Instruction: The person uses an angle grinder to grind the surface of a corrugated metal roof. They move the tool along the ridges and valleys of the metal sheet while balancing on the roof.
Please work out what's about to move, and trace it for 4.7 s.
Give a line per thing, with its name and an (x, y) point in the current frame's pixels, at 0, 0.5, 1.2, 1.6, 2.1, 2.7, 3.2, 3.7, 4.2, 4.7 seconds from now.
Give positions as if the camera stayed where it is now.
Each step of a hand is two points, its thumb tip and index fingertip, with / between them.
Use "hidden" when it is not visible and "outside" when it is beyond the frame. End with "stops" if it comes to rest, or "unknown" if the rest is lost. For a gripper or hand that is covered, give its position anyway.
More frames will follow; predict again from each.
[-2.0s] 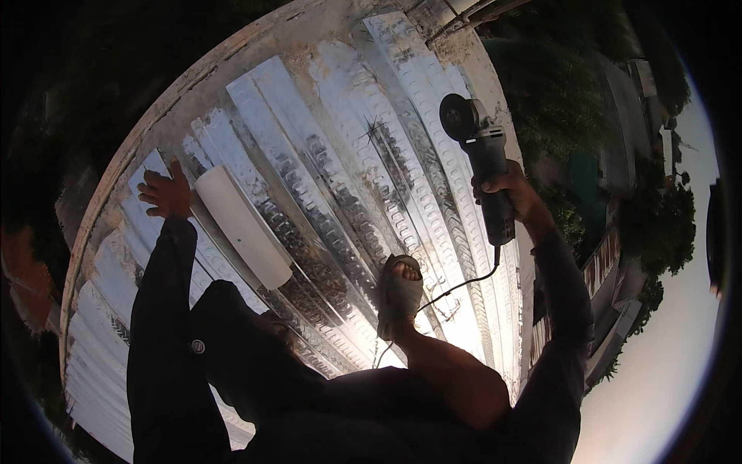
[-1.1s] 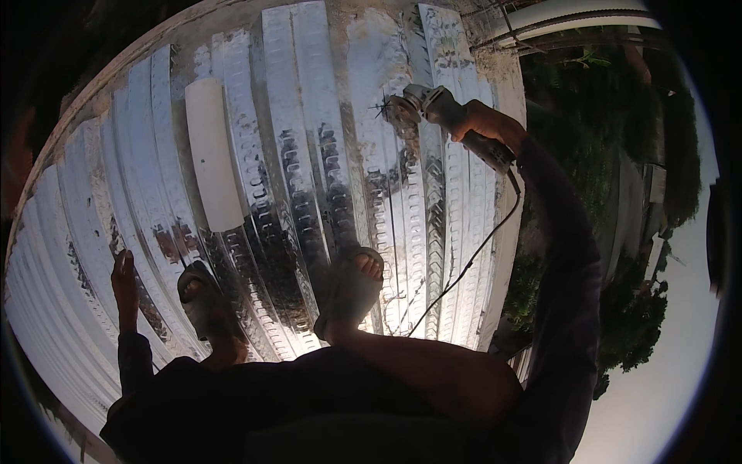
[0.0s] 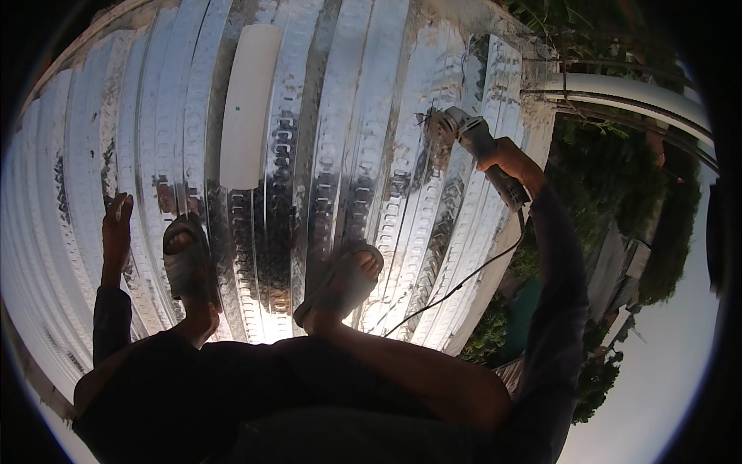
corded angle grinder: (483, 152) (483, 151) (483, 151) (482, 146) (481, 145) (479, 142) (474, 135) stops
right hand: (481, 167)/(484, 164) (480, 166)/(484, 164) (480, 169)/(483, 166) (478, 164)/(481, 162) (477, 164)/(480, 161) (474, 160)/(476, 157) (471, 152)/(473, 149) stops

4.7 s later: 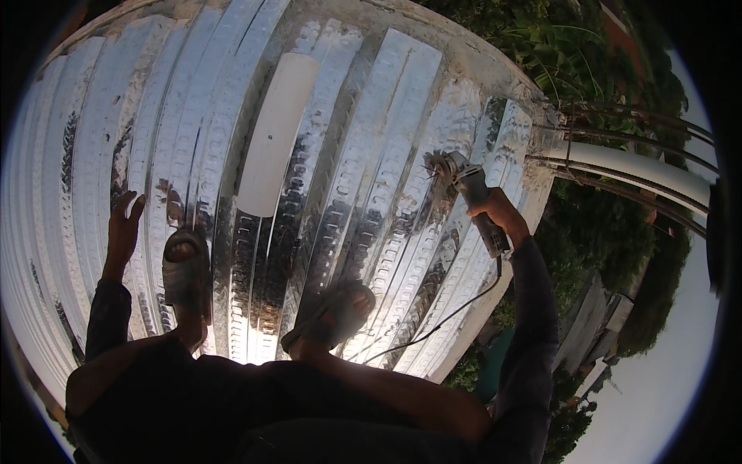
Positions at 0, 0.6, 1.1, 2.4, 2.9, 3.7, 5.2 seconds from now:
corded angle grinder: (477, 196) (475, 195) (479, 203) (471, 223) (474, 219) stops
right hand: (470, 212)/(472, 209) (469, 212)/(473, 206) (473, 219)/(476, 215) (461, 235)/(461, 234) (464, 232)/(462, 232) (464, 232)/(464, 231) (468, 231)/(468, 231)

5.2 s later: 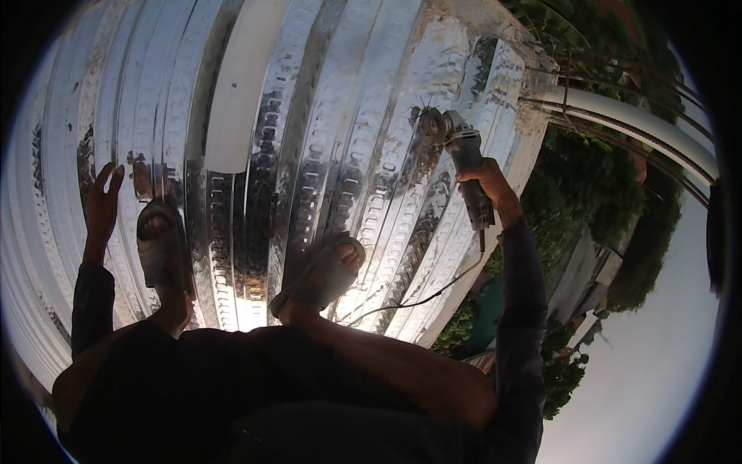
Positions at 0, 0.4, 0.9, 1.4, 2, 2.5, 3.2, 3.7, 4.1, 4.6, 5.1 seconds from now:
corded angle grinder: (468, 161) (471, 157) (470, 153) (470, 155) (470, 156) (470, 155) (469, 155) (469, 154) (468, 154) (468, 154) (484, 165)
right hand: (460, 175)/(460, 175) (464, 172)/(463, 173) (464, 167)/(463, 169) (464, 171)/(463, 172) (463, 170)/(463, 171) (463, 171)/(464, 172) (462, 172)/(463, 171) (463, 170)/(464, 171) (463, 169)/(463, 171) (461, 171)/(462, 170) (476, 180)/(472, 177)

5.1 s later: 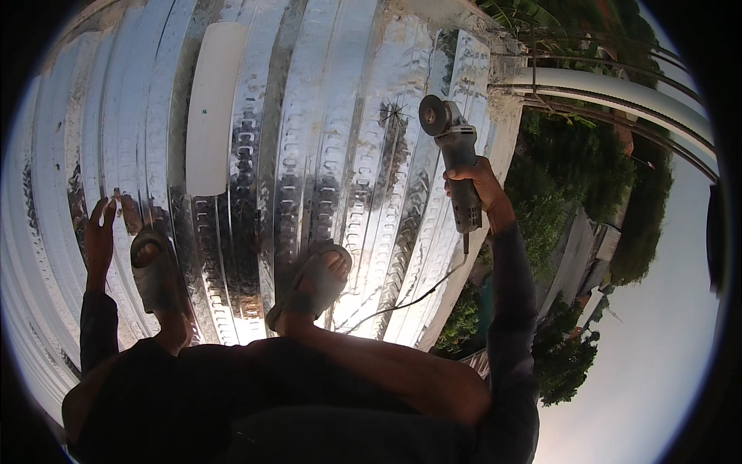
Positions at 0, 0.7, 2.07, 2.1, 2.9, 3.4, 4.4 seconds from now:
corded angle grinder: (459, 157) (452, 157) (432, 163) stops
right hand: (452, 173)/(449, 171) (445, 169)/(443, 171) (424, 174)/(423, 177) stops

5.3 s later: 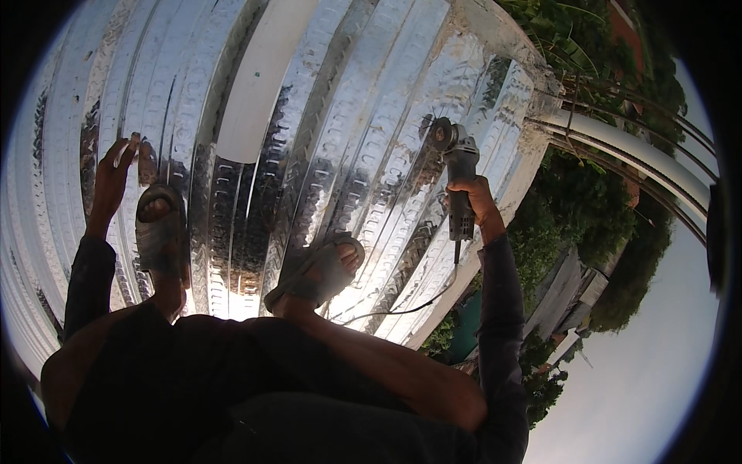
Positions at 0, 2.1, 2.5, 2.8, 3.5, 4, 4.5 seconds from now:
corded angle grinder: (460, 172) (437, 185) stops
right hand: (452, 184)/(450, 185) (424, 188)/(421, 189) stops

